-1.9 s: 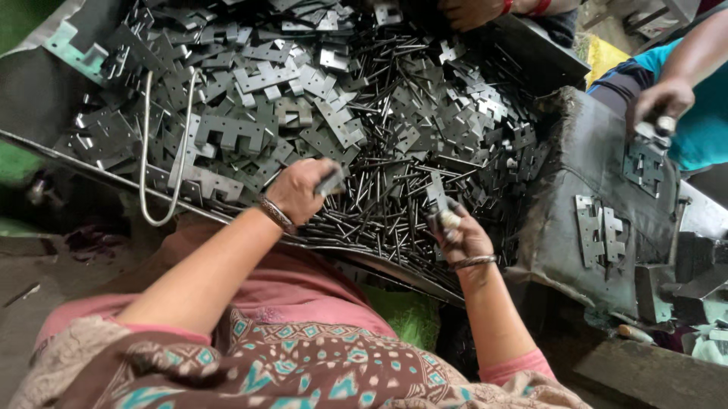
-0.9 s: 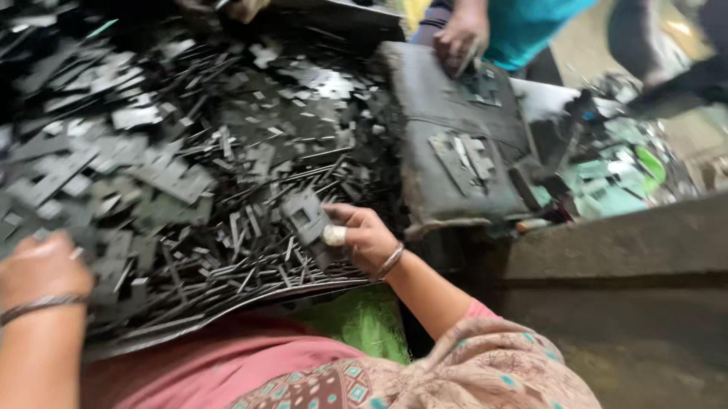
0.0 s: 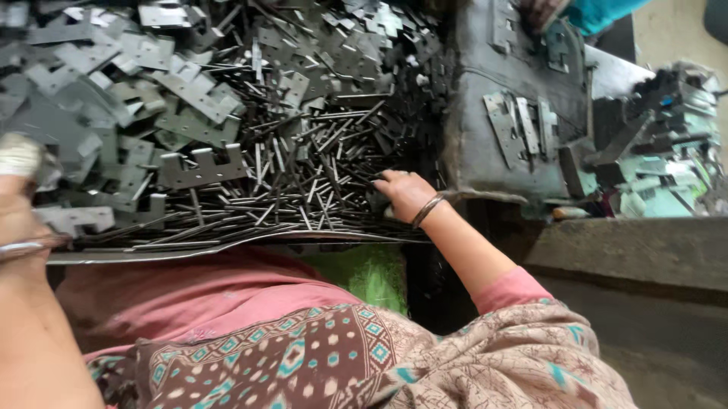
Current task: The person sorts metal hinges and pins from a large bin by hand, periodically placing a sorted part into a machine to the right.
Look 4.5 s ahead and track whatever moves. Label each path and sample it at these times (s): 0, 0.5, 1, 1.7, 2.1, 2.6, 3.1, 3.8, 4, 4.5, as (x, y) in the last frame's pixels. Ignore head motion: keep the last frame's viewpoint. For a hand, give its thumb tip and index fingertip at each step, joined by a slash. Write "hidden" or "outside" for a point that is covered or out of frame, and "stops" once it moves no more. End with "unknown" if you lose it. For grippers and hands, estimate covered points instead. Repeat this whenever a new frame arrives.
large steel hinge leaf: (34, 131) (252, 189) (244, 199) (263, 200) (425, 126) (509, 107) (506, 127) stops
small steel hinge leaf: (379, 200) (359, 179) (395, 139) (271, 211) (435, 140) (514, 112) (512, 127) stops
large steel hinge leaf: (202, 168) (202, 168) (202, 168) (202, 168) (246, 160) (192, 174) (163, 194) (190, 212) (181, 212) (186, 208)
left hand: (60, 164)/(39, 129) (243, 203)/(241, 194) (221, 212)/(220, 213) (250, 188)/(272, 175) (266, 188)/(245, 135) (194, 184)/(199, 165) (148, 212)/(151, 184) (173, 227)/(178, 215) (162, 230)/(174, 212) (166, 229)/(178, 209)
right hand: (391, 211)/(377, 185) (376, 182)/(359, 170) (412, 162)/(405, 131) (297, 225)/(272, 184) (455, 132)/(452, 125) (516, 97)/(522, 64) (421, 185)/(420, 168) (430, 176)/(432, 158) (429, 178)/(432, 160) (423, 179)/(426, 160)

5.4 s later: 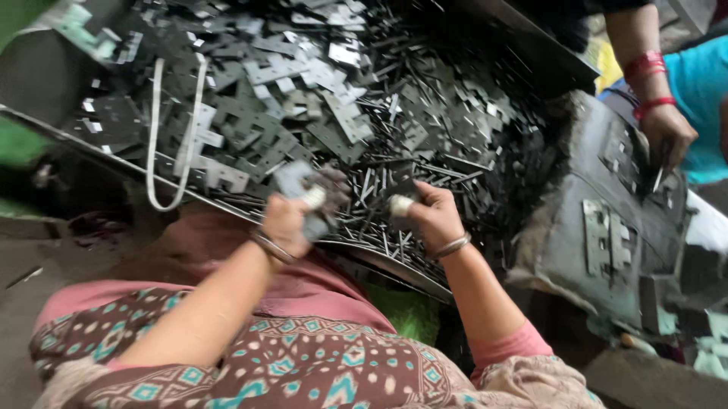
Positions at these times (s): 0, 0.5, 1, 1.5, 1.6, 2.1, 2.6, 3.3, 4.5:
large steel hinge leaf: (301, 195) (400, 205) (610, 260) (615, 244) (615, 244) hidden hidden hidden hidden
small steel hinge leaf: (400, 198) (404, 212) (614, 265) (622, 247) (622, 247) hidden hidden hidden hidden
large steel hinge leaf: hidden hidden (314, 161) (352, 196) (350, 170) (221, 125) (244, 142) (330, 217) (613, 242)
small steel hinge leaf: hidden hidden hidden hidden hidden (446, 244) (465, 247) (343, 235) (622, 248)
left hand: (318, 194)/(326, 174) (355, 207)/(336, 186) (264, 199)/(277, 166) (317, 193)/(342, 173) (308, 166)/(306, 147) (263, 141)/(259, 107) (259, 164)/(258, 167) (314, 191)/(329, 184) (328, 183)/(330, 172)
right hand: (400, 198)/(394, 176) (418, 219)/(410, 189) (594, 227)/(626, 200) (446, 261)/(448, 252) (442, 268)/(446, 250) (441, 257)/(457, 234) (477, 240)/(482, 216) (347, 245)/(345, 218) (430, 247)/(433, 226)

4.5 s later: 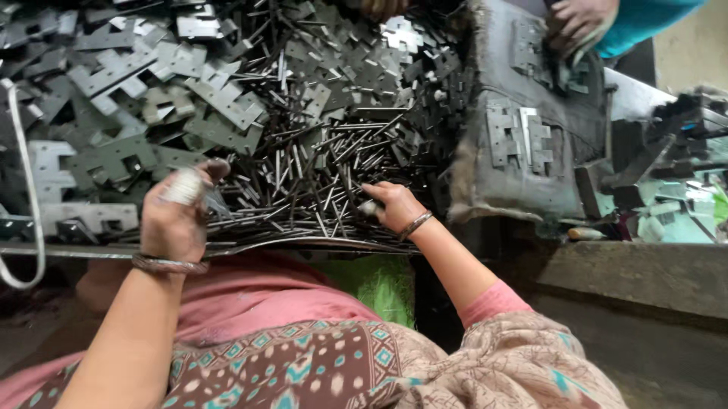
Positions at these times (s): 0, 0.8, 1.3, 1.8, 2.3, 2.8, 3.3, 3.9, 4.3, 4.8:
large steel hinge leaf: (212, 202) (207, 196) (171, 208) (235, 218) (345, 178) (586, 165) (540, 169) (540, 169) hidden hidden
small steel hinge leaf: hidden (327, 132) (379, 179) (255, 225) (354, 187) (601, 169) (546, 171) (546, 171) hidden hidden
large steel hinge leaf: hidden hidden hidden hidden hidden hidden (192, 173) (87, 134) (226, 143) (207, 185)
small steel hinge leaf: hidden hidden hidden hidden hidden hidden hidden (331, 145) (365, 163) (333, 152)
left hand: (217, 182)/(220, 167) (234, 182)/(232, 169) (213, 206)/(203, 177) (212, 205)/(250, 187) (232, 142)/(243, 89) (189, 110)/(198, 101) (185, 178)/(158, 141) (155, 158)/(127, 97) (235, 158)/(231, 150) (223, 155)/(234, 140)
right hand: (368, 204)/(365, 181) (318, 128)/(329, 108) (381, 174)/(373, 150) (286, 233)/(270, 211) (363, 181)/(347, 161) (590, 171)/(616, 143) (438, 133)/(441, 114) (327, 156)/(328, 126) (388, 159)/(387, 144) (333, 154)/(327, 119)

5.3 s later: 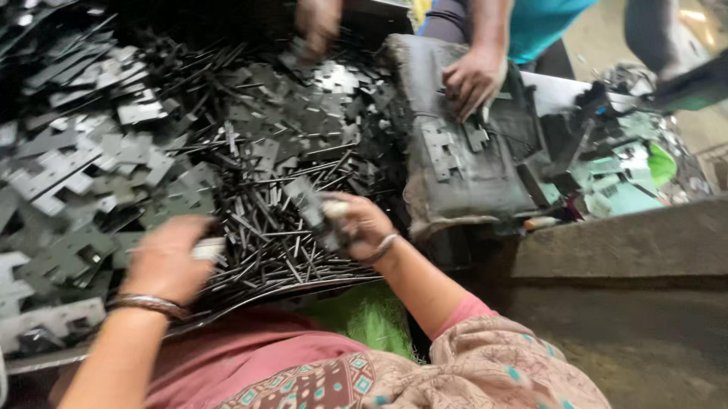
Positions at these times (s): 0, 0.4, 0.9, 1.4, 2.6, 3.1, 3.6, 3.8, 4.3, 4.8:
large steel hinge leaf: (309, 208) (504, 167) (456, 172) (456, 172) hidden hidden hidden hidden hidden hidden
small steel hinge leaf: (321, 219) (509, 171) (464, 173) (464, 173) hidden hidden hidden hidden hidden hidden
large steel hinge leaf: hidden (149, 250) (191, 271) outside (172, 259) (174, 256) (445, 132) (489, 142) (463, 153) (463, 153)
small steel hinge leaf: hidden hidden hidden (325, 220) (277, 230) (259, 214) (452, 138) (493, 145) (472, 153) (472, 153)
large steel hinge leaf: hidden hidden hidden hidden hidden hidden (197, 184) (195, 189) (180, 229) (65, 220)
small steel hinge leaf: hidden hidden hidden hidden hidden hidden hidden hidden (307, 148) (328, 158)
left hand: (203, 250)/(205, 224) (131, 262)/(143, 243) (196, 268)/(203, 254) (47, 264)/outside (177, 251)/(175, 248) (174, 227)/(191, 217) (206, 220)/(209, 180) (175, 225)/(194, 197) (189, 238)/(194, 218) (41, 260)/(50, 241)
right hand: (334, 209)/(317, 193) (503, 161)/(511, 136) (348, 198)/(368, 186) (342, 215)/(338, 204) (290, 225)/(284, 200) (283, 229)/(273, 179) (453, 156)/(453, 135) (488, 161)/(495, 133) (314, 155)/(298, 135) (321, 157)/(324, 128)

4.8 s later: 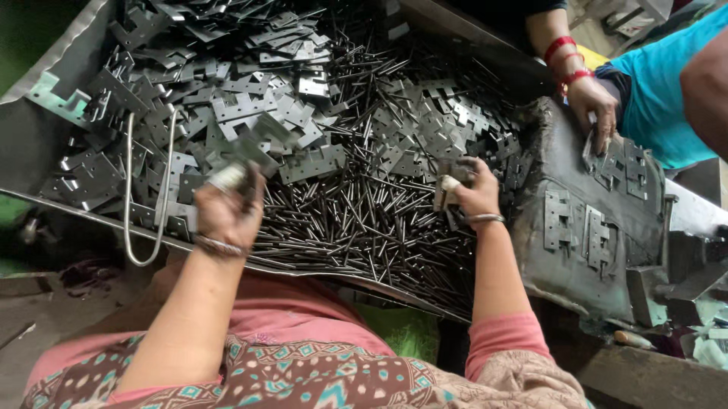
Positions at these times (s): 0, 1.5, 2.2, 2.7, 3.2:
large steel hinge leaf: (255, 148) (425, 219) (635, 238) hidden hidden
small steel hinge leaf: (450, 187) (431, 234) (638, 245) hidden hidden
large steel hinge leaf: hidden hidden hidden (271, 210) (304, 206)
left hand: (229, 170)/(237, 158) (322, 231)/(319, 188) (244, 210)/(257, 197) (255, 228)/(286, 201) (307, 209)/(312, 191)
right hand: (445, 184)/(460, 161) (444, 243)/(435, 214) (610, 252)/(635, 224) (574, 263)/(593, 229) (538, 254)/(545, 222)

